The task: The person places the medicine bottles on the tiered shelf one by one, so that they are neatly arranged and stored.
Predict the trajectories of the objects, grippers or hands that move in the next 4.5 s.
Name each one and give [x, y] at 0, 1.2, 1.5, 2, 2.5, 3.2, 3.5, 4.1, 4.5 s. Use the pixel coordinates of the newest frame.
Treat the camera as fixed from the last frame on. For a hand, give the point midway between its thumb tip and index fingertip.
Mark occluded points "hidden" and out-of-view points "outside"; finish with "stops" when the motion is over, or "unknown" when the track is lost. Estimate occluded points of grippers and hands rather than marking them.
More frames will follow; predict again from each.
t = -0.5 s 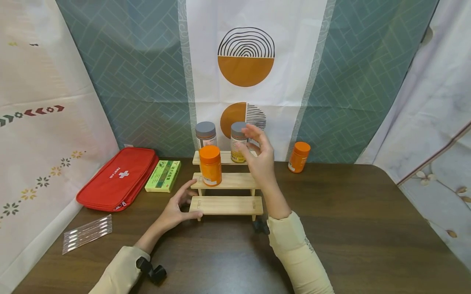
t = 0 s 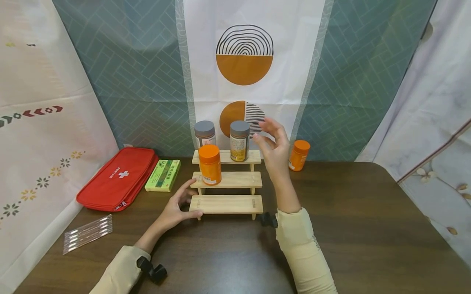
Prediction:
right hand: [258, 126] [299, 125] [302, 128] [306, 135] [306, 140] [299, 143] [300, 145] stops

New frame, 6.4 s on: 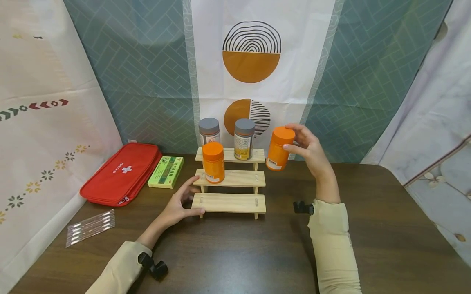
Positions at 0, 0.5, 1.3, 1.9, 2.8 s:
orange medicine bottle: [280, 149] [267, 154] [247, 165] stops
right hand: [283, 136] [269, 143] [247, 155] stops

